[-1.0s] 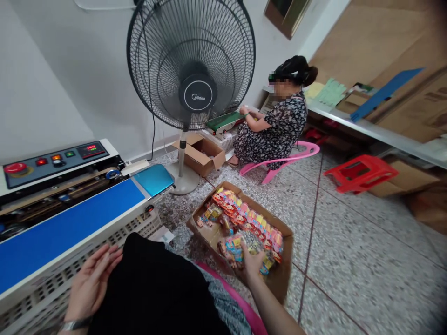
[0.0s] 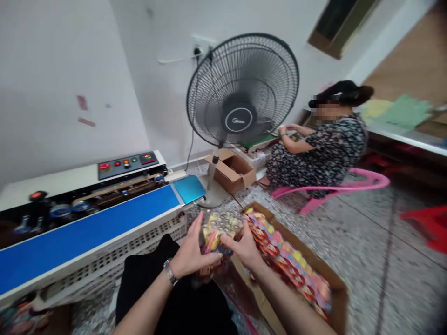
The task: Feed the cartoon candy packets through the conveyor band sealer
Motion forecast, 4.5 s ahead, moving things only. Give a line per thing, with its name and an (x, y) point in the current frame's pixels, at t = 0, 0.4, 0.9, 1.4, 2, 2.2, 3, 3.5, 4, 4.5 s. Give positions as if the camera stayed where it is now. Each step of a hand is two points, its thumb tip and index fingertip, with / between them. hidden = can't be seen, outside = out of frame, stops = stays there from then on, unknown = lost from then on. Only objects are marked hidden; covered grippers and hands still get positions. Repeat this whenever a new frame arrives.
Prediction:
bunch of cartoon candy packets: (217, 238) (164, 236) (141, 230) (139, 233) (141, 228) (144, 226) (141, 234) (140, 228) (139, 235) (139, 231)
cartoon candy packet: hidden hidden hidden (176, 189) (132, 196) (132, 196) (132, 196) hidden hidden hidden
cartoon candy packet: hidden hidden hidden hidden hidden hidden (171, 192) (123, 198) stops
left hand: (215, 256)/(203, 214) (168, 239)/(164, 221) (140, 226)/(137, 218) (136, 229)/(132, 223) (139, 224)/(134, 220) (141, 222)/(137, 218) (137, 228)/(133, 225) (137, 225)/(134, 221) (134, 229)/(130, 227) (135, 225)/(131, 222)
right hand: (224, 235)/(230, 215) (163, 230)/(167, 204) (150, 204)/(150, 206) (179, 180)/(179, 182) (147, 197)/(146, 198) (148, 197)/(147, 200) (173, 180)/(172, 182) (145, 201)/(143, 203) unknown

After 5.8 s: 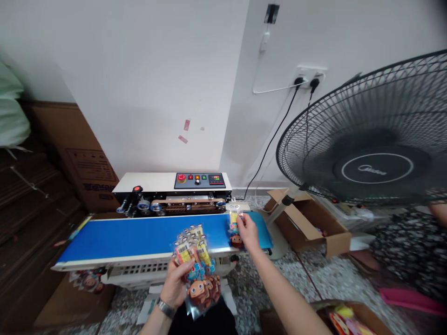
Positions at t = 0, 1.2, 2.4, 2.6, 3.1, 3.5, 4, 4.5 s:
cartoon candy packet: (235, 229) (151, 226) hidden hidden hidden hidden hidden hidden
cartoon candy packet: hidden (207, 232) (191, 219) (191, 219) (191, 219) (191, 219) hidden hidden
cartoon candy packet: hidden hidden hidden hidden (209, 231) (235, 225) (202, 222) (202, 222)
right hand: (237, 217)/(235, 216) (213, 234)/(210, 229) (210, 234)/(205, 234) (209, 232)/(203, 230) (217, 228)/(214, 226) (241, 213)/(238, 214) (212, 234)/(208, 231) (210, 235)/(208, 237)

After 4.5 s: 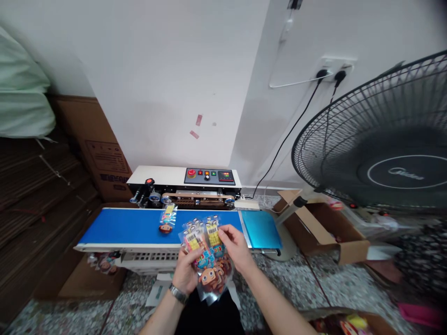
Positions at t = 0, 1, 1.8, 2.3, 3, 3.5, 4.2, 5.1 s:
bunch of cartoon candy packets: (206, 261) (203, 266) (197, 263) (198, 263) (197, 265) (200, 263) (198, 267) (204, 262)
cartoon candy packet: (215, 238) (220, 235) (242, 224) (242, 224) (241, 222) (206, 216) (206, 216) hidden
cartoon candy packet: hidden hidden hidden hidden hidden hidden (242, 222) (185, 220)
left hand: (205, 249)/(202, 239) (208, 257)/(206, 242) (198, 256)/(195, 243) (198, 258)/(194, 246) (197, 257)/(192, 246) (201, 257)/(199, 244) (199, 254)/(197, 246) (205, 250)/(202, 242)
right hand: (219, 230)/(217, 231) (228, 228)/(226, 227) (247, 216)/(246, 215) (249, 215)/(249, 213) (239, 213)/(244, 209) (215, 230)/(213, 214) (244, 212)/(245, 210) (213, 229)/(214, 233)

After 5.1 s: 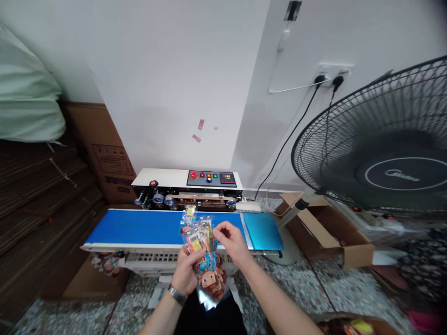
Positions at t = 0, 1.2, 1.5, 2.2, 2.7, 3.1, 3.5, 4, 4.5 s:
cartoon candy packet: hidden hidden hidden (218, 230) (242, 223) (212, 216) (212, 216) (212, 216) hidden
right hand: (215, 229)/(216, 233) (224, 220)/(222, 214) (217, 230)/(212, 229) (221, 228)/(220, 227) (243, 212)/(243, 211) (217, 230)/(213, 214) (211, 236)/(205, 226) (215, 235)/(212, 222) (215, 233)/(211, 223)

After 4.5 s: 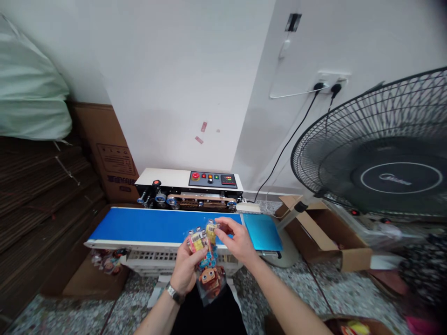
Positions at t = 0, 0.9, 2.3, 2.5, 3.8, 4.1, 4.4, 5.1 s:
bunch of cartoon candy packets: (205, 261) (204, 263) (206, 263) (206, 263) (206, 251) (207, 251) (208, 253) (205, 261)
cartoon candy packet: (212, 234) (239, 226) (157, 217) (157, 217) hidden hidden hidden hidden
cartoon candy packet: hidden hidden (217, 246) (217, 247) (195, 216) (195, 216) (195, 216) hidden
right hand: (218, 231)/(213, 221) (243, 215)/(241, 215) (215, 235)/(211, 229) (216, 236)/(211, 227) (216, 244)/(214, 241) (209, 250)/(210, 233) (213, 243)/(214, 237) unknown

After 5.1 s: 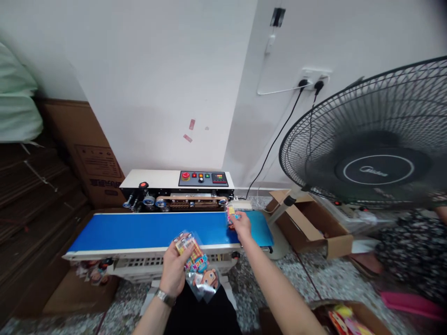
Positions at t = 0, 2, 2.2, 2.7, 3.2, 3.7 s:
cartoon candy packet: hidden hidden (233, 220) (209, 237) (209, 237) hidden
left hand: (193, 244)/(188, 236) (194, 246)/(193, 237) (194, 250)/(193, 242) (199, 267)/(196, 256) (202, 277)/(197, 264) (204, 278)/(198, 265)

